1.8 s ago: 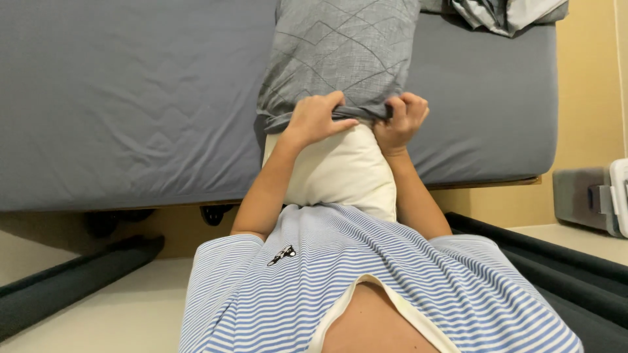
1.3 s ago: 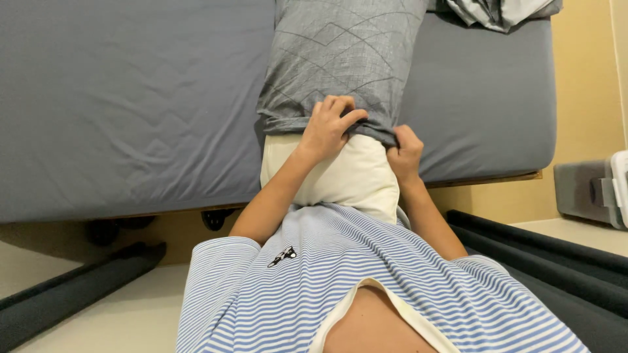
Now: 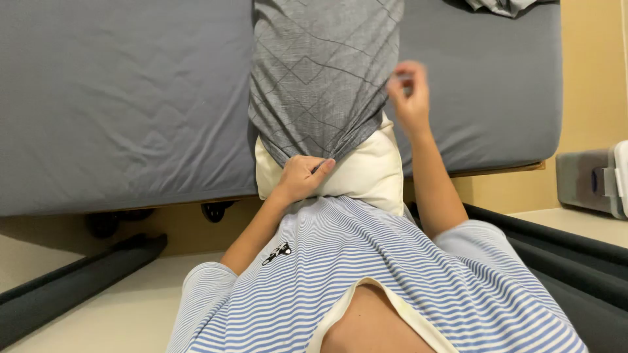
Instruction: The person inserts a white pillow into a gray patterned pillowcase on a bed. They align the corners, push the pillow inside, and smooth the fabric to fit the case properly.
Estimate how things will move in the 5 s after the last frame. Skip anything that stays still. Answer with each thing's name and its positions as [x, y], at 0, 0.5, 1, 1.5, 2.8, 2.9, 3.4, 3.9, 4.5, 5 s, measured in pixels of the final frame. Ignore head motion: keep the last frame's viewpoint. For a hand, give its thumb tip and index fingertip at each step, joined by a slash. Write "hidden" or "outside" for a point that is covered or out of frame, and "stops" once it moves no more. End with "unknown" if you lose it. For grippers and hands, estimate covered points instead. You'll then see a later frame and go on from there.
white pillow: [355, 176] [343, 175] [342, 172] [348, 167] [342, 166] [340, 165] [329, 158] [331, 164] [332, 156] [317, 159]
gray patterned pillowcase: [324, 69] [331, 65] [334, 80] [334, 76] [318, 47] [320, 40] [325, 28] [344, 39] [374, 15] [340, 38]
left hand: [335, 165]/[322, 175] [332, 82]/[328, 76] [355, 38]/[352, 36] [369, 8]/[367, 3] [355, 66]/[338, 78] [349, 56]/[336, 68] [289, 49]/[281, 35] [277, 79]/[280, 79] [326, 79]/[329, 63] [294, 63]/[299, 54]
right hand: [383, 91]/[388, 80] [380, 72]/[376, 87] [369, 84]/[379, 100] [375, 32]/[382, 8] outside outside/[398, 5] [347, 52]/[365, 22] [407, 69]/[404, 67] [348, 22]/[351, 21] outside/[355, 2]

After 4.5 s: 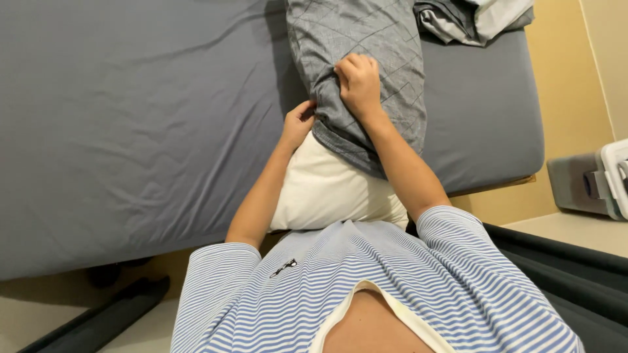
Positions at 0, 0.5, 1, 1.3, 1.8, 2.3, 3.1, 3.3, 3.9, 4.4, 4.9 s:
white pillow: [332, 192] [318, 202] [321, 181] [321, 173] [329, 174] [358, 166] [345, 184] [345, 185] [346, 206] [340, 204] [348, 199]
gray patterned pillowcase: [358, 59] [329, 88] [271, 71] [275, 69] [302, 80] [325, 84] [338, 106] [339, 103] [337, 119] [330, 110] [324, 105]
left hand: [319, 117]/[320, 102] [287, 111]/[292, 103] [309, 81]/[308, 70] [302, 95]/[301, 77] [276, 109]/[266, 90] [284, 138]/[285, 126] [291, 148]/[290, 141] [294, 146]/[294, 146] [294, 186]/[294, 179] [273, 181]/[268, 189] [287, 207]/[280, 212]
right hand: [335, 70]/[337, 70] [338, 54]/[340, 59] [346, 55]/[345, 58] [334, 89]/[335, 82] [343, 114]/[365, 110] [403, 104]/[398, 97] [363, 145]/[364, 122] [371, 146]/[368, 127] [334, 186]/[335, 179] [300, 201]/[301, 173] [314, 180]/[298, 163]

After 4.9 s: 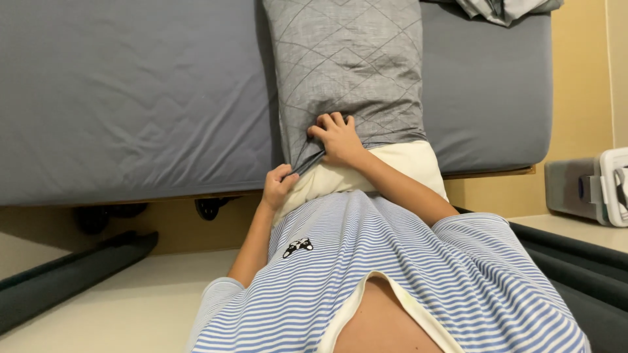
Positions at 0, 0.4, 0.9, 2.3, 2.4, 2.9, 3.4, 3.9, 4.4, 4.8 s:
white pillow: [358, 175] [352, 176] [357, 175] [394, 167] [392, 168] [390, 172] [388, 169] [389, 166] [393, 166] [396, 175]
gray patterned pillowcase: [347, 73] [345, 80] [353, 80] [357, 64] [355, 63] [348, 58] [346, 54] [346, 49] [355, 48] [348, 56]
left hand: [295, 176]/[287, 180] [284, 132]/[284, 144] [291, 99]/[277, 108] [311, 49]/[296, 24] [315, 46]/[308, 27] [328, 56]/[318, 43] [327, 36]/[324, 19] [335, 51]/[333, 43] [358, 77]/[354, 73] [349, 86]/[347, 95]
right hand: [326, 151]/[312, 130] [387, 95]/[398, 83] [415, 84]/[418, 95] outside outside [356, 24]/[362, 19] [368, 19]/[374, 21] [355, 55]/[358, 46] [387, 38]/[390, 42] [380, 55]/[383, 62]

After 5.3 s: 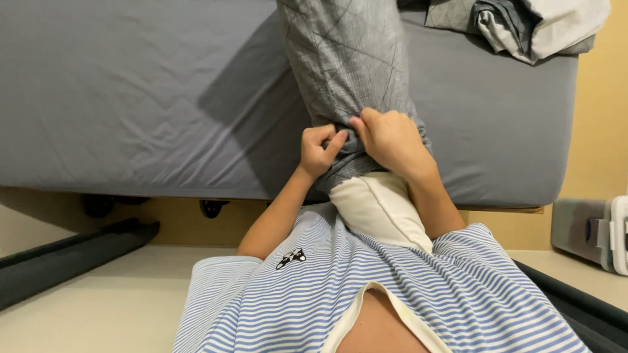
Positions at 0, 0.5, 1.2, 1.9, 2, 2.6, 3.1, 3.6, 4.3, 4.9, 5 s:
white pillow: [379, 208] [332, 184] [322, 204] [281, 239] [283, 237] [305, 222] [318, 208] [326, 215] [325, 217] [339, 212] [341, 211]
gray patterned pillowcase: [348, 78] [310, 80] [297, 122] [311, 135] [316, 134] [313, 120] [306, 119] [305, 122] [313, 137] [312, 118] [312, 118]
left hand: [342, 129]/[328, 142] [264, 140]/[264, 137] [246, 200]/[243, 194] [259, 234]/[261, 234] [264, 231]/[264, 233] [276, 201]/[273, 203] [272, 203]/[266, 208] [290, 207]/[262, 196] [270, 228]/[264, 231] [253, 162]/[247, 159] [271, 144]/[246, 144]
right hand: [354, 121]/[370, 130] [383, 122]/[385, 116] [367, 162]/[366, 153] [382, 218]/[386, 213] [384, 219]/[389, 214] [316, 221]/[295, 178] [287, 161]/[283, 154] [305, 180]/[303, 157] [396, 205]/[397, 187] [399, 170]/[400, 163] [398, 167]/[398, 159]

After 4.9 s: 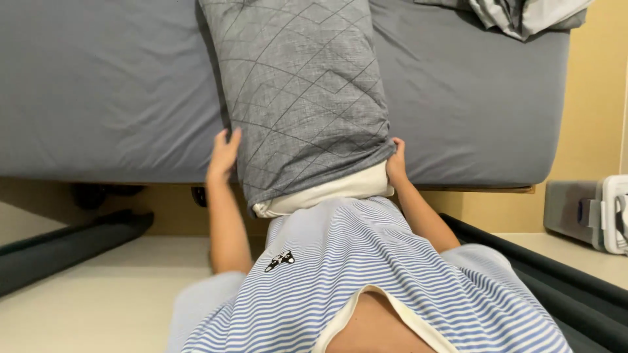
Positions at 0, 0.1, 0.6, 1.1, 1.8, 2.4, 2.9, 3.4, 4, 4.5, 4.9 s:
white pillow: [329, 191] [331, 190] [332, 175] [336, 149] [328, 142] [327, 148] [343, 131] [327, 146] [342, 118] [312, 152] [342, 113]
gray patterned pillowcase: [299, 96] [299, 95] [283, 83] [238, 75] [225, 75] [221, 80] [222, 75] [219, 73] [233, 66] stops
left hand: [240, 142]/[235, 140] [258, 123]/[234, 125] [199, 102]/[193, 100] [290, 125]/[279, 110] [344, 95]/[343, 87] [349, 95]/[350, 97] [332, 98]/[330, 93] [342, 90]/[336, 91] [337, 105]/[335, 88] [281, 162]/[278, 153] [277, 160]/[266, 152]
right hand: [387, 147]/[389, 140] [386, 143]/[387, 136] [412, 87]/[414, 77] [384, 119]/[383, 116] [344, 106]/[350, 82] [340, 110]/[336, 102] [360, 115]/[351, 107] [344, 109]/[349, 101] [370, 53]/[369, 62] [330, 136]/[322, 118] [300, 154]/[283, 134]

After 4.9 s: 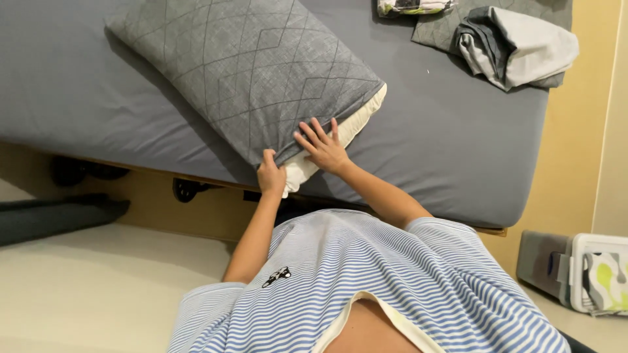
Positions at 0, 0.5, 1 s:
white pillow: [351, 127] [343, 135] [329, 126]
gray patterned pillowcase: [255, 69] [265, 88] [256, 81]
left hand: [282, 163]/[273, 152] [261, 185]/[251, 179] [273, 187]/[265, 183]
right hand: [305, 159]/[294, 137] [305, 163]/[299, 148] [278, 142]/[267, 131]

